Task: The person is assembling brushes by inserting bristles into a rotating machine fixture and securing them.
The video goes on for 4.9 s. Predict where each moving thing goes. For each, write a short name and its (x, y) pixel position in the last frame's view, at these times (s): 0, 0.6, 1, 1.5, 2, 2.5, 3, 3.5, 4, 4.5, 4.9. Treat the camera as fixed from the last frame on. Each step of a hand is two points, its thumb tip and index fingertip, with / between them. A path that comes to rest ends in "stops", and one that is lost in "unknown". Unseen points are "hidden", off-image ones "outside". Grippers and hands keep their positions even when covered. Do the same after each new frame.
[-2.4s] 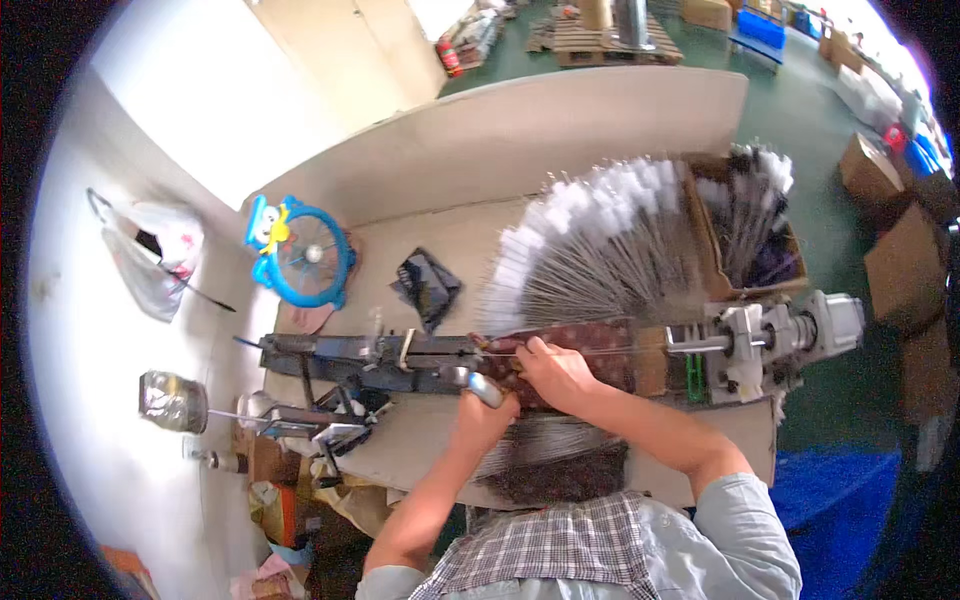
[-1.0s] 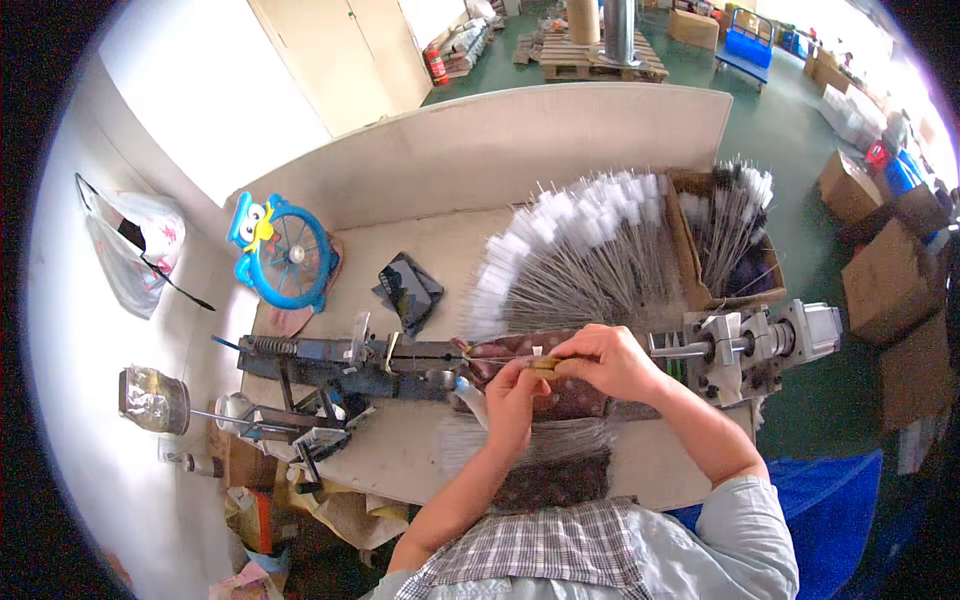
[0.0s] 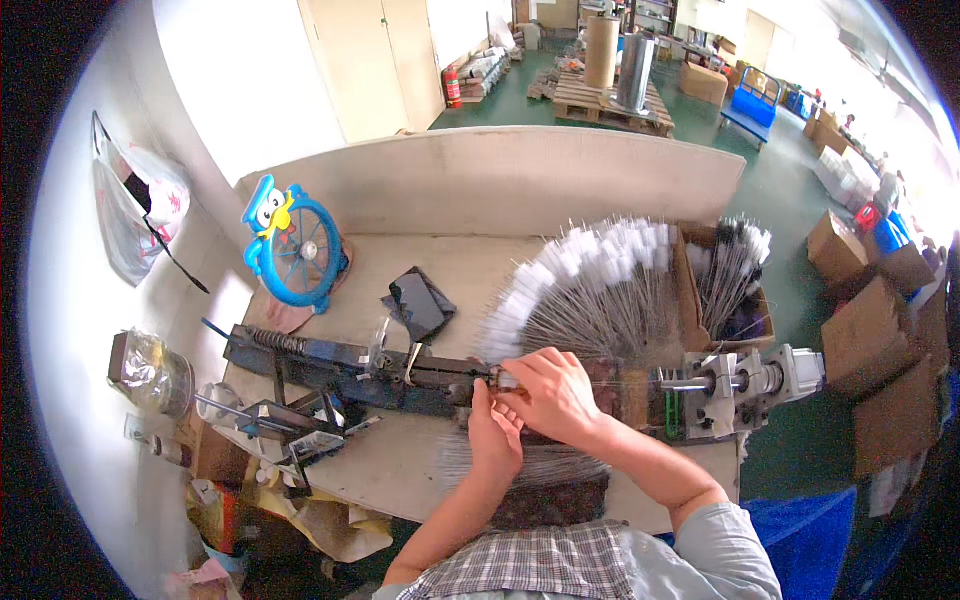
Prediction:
yellow bristle holder: hidden (513, 370) (507, 370) (510, 369) (513, 380) (525, 393) stops
white clamp lever: (500, 415) (500, 415) (500, 415) (500, 415) (500, 415) (500, 415) (500, 415) (509, 423) (442, 406) stops
wire brush stem: (630, 382) (630, 382) (630, 382) (630, 382) (577, 388) (591, 382) (591, 382) (591, 382) (591, 382) hidden hidden
wire brush stem: hidden hidden hidden hidden hidden hidden hidden hidden (640, 350) (591, 336) (565, 375)
white bristle tuft: (502, 378) (526, 376) (515, 379) (512, 378) (531, 383) (543, 380) (543, 380) (543, 380) (543, 380) hidden hidden
left hand: (474, 383)/(504, 378) (512, 386)/(510, 385) (503, 388)/(503, 388) (507, 387)/(508, 382) (463, 392)/(505, 381) (361, 441)/(377, 436) (287, 473)/(299, 473) (513, 412)/(513, 415) (492, 451)/(520, 482) (572, 392)/(573, 388) (554, 366)/(553, 364)
right hand: (509, 394)/(511, 369) (540, 392)/(534, 376) (526, 395)/(521, 377) (531, 394)/(527, 375) (554, 402)/(554, 393) (588, 445)/(586, 436) (574, 464)/(581, 457) (604, 454)/(595, 444) (676, 380)/(670, 368) (651, 362)/(643, 353) (584, 384)/(587, 374)

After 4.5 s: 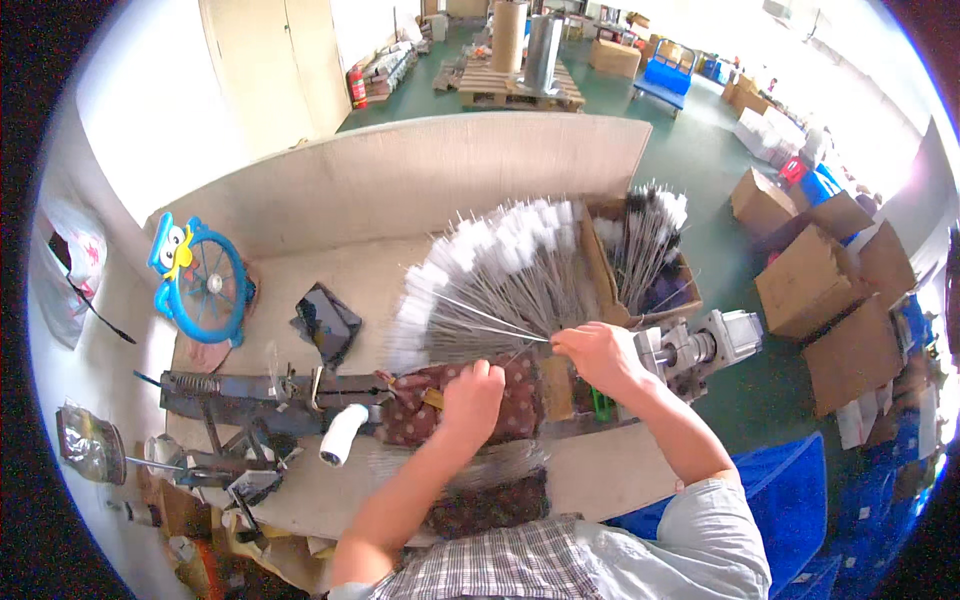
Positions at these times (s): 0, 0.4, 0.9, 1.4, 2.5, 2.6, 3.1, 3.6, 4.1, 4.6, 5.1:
yellow bristle holder: (434, 397) (434, 397) (434, 397) (434, 397) (434, 397) (434, 397) (455, 432) (488, 382) (489, 398) (432, 393) hidden
white clamp lever: (343, 432) (343, 432) (343, 432) (416, 429) (406, 430) stops
wire brush stem: (498, 330) (489, 372) (501, 384) (485, 381) (534, 379) stops
white bristle tuft: hidden hidden hidden hidden (297, 457) (300, 458) (300, 461) (458, 388) (443, 386) (426, 386) (414, 392)
left hand: (490, 389)/(491, 385) (467, 366)/(465, 363) (411, 439)/(420, 445) (422, 422)/(411, 439) (286, 466)/(303, 466) (284, 467)/(299, 467) (296, 470)/(303, 470) (457, 397)/(468, 397) (447, 396)/(457, 396) (421, 397)/(435, 401) (383, 400)/(410, 389)
right hand: (565, 349)/(556, 341) (493, 385)/(494, 373) (415, 393)/(420, 386) (408, 392)/(414, 388) (438, 358)/(437, 353) (436, 378)/(435, 367) (474, 436)/(469, 428) (506, 380)/(498, 369) (507, 393)/(499, 380) (437, 384)/(437, 376) (420, 404)/(420, 381)

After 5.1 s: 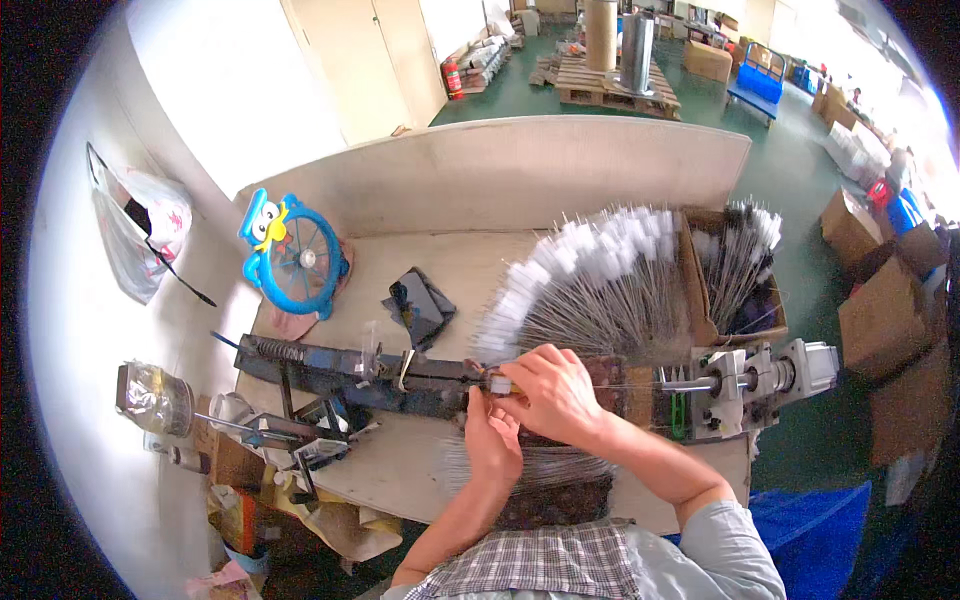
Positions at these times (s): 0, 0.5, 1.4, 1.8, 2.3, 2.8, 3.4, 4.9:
yellow bristle holder: hidden hidden hidden (504, 376) (505, 374) (510, 383) (527, 399) (527, 399)
wire brush stem: (615, 387) (615, 387) (615, 387) (615, 387) (615, 387) (572, 395) (609, 402) (609, 402)
left hand: (469, 389)/(497, 381) (498, 392)/(500, 387) (501, 391)/(505, 397) (503, 391)/(502, 389) (507, 389)/(507, 384) (459, 394)/(500, 382) (383, 442)/(394, 436) (540, 454)/(555, 472)
right hand: (505, 397)/(509, 374) (522, 401)/(515, 382) (521, 398)/(515, 376) (524, 398)/(521, 382) (526, 397)/(521, 378) (556, 407)/(550, 397) (599, 452)/(593, 444) (701, 369)/(690, 354)

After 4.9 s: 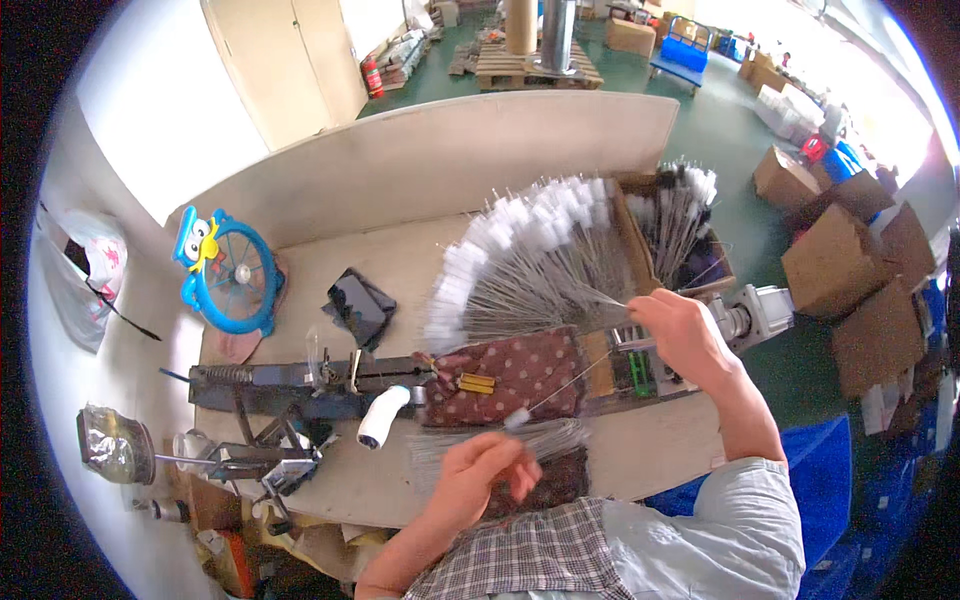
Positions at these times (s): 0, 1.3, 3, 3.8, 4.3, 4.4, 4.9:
yellow bristle holder: (477, 384) (477, 384) hidden (482, 399) (470, 412) (470, 413) (509, 356)
white clamp lever: (382, 415) (382, 415) (455, 421) (443, 417) stops
wire brush stem: hidden hidden (521, 364) (498, 371) stops
white bristle tuft: hidden hidden hidden hidden (330, 448) (332, 446) (495, 378)
left hand: (503, 440)/(522, 455) (528, 443)/(521, 416) (451, 411)/(452, 424) (393, 428)/(394, 429) (321, 457)/(330, 458) (325, 457)/(332, 458) (494, 389)/(506, 393)
right hand: (651, 327)/(637, 315) (559, 424)/(557, 420) (446, 376)/(443, 372) (491, 401)/(488, 396) (491, 413)/(476, 402) (494, 415)/(475, 401) (526, 363)/(522, 350)

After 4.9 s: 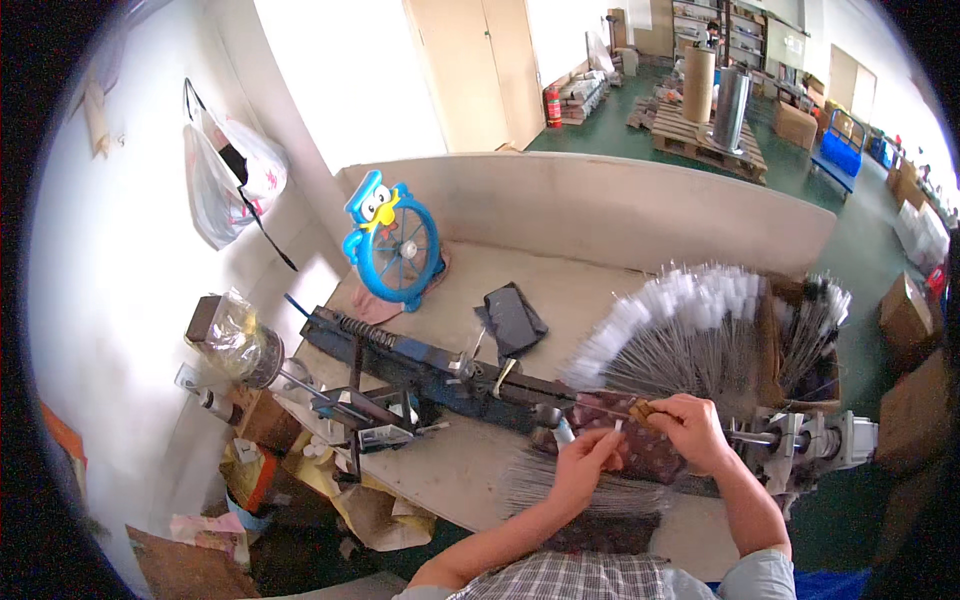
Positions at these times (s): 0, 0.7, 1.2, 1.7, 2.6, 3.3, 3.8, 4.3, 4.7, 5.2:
yellow bristle holder: (642, 411) (614, 406) (601, 417) hidden hidden hidden (590, 406) (587, 420) stops
wire brush stem: (630, 414) (630, 414) (630, 414) (630, 414) (630, 414) (630, 414) (654, 420) (676, 419) stops
white bristle tuft: (618, 426) (601, 406) (593, 407) (609, 403) (592, 411) (604, 407) (604, 409) (618, 408) (629, 414) (629, 414)
left hand: (614, 436)/(621, 443) (587, 416)/(591, 422) (580, 414)/(598, 426) (570, 414)/(580, 412) (583, 419)/(584, 416) (576, 417)/(583, 414) (566, 413)/(584, 408) (551, 424)/(576, 418) (351, 457)/(363, 460) (380, 465)/(391, 464)
right hand: (652, 422)/(653, 410) (631, 414)/(630, 399) (604, 412)/(604, 407) (597, 420)/(603, 398) (605, 429)/(605, 409) (602, 427)/(605, 405) (628, 430)/(630, 414) (641, 445)/(642, 432) (642, 494)/(647, 486) (662, 502)/(669, 490)

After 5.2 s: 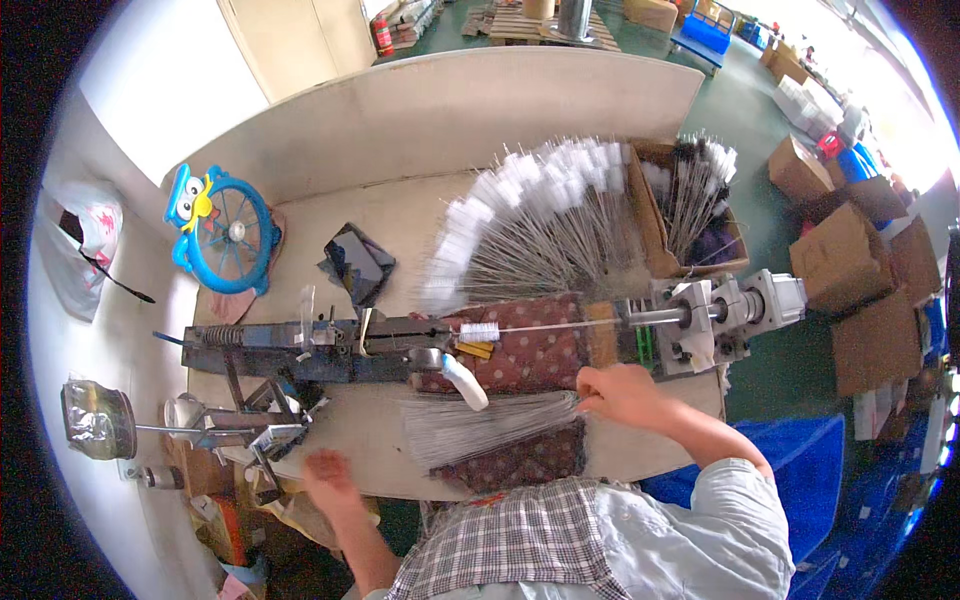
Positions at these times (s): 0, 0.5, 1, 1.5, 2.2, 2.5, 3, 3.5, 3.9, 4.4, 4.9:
yellow bristle holder: (474, 348) (474, 348) (474, 348) (474, 348) hidden hidden hidden (478, 372) (496, 364) (530, 333) (452, 324)
white clamp lever: (463, 381) (435, 366) (394, 383) (394, 383) (394, 385) (455, 384) (442, 376) (443, 381) (443, 381) (443, 381) hidden
wire brush stem: hidden hidden (623, 260) (554, 245) (538, 328) (535, 330) (513, 330) stops
white bristle tuft: hidden hidden hidden hidden hidden hidden hidden (322, 408) (328, 404) (507, 329) (453, 334)
left hand: (302, 461)/(311, 456) (461, 369)/(478, 373) (512, 412)/(524, 429) (583, 311)/(584, 296) (403, 395)/(421, 395) (460, 376)/(451, 394) (465, 378)/(459, 376) (314, 417)/(329, 419) (323, 417)/(330, 418) (507, 343)/(516, 342) (446, 343)/(455, 348)
right hand: (582, 407)/(586, 392) (596, 416)/(589, 407) (685, 306)/(675, 296) (617, 294)/(607, 281) (441, 341)/(451, 338) (444, 344)/(456, 341) (477, 370)/(474, 357) (492, 374)/(483, 362) (522, 357)/(505, 347) (544, 336)/(537, 322) (470, 330)/(475, 328)

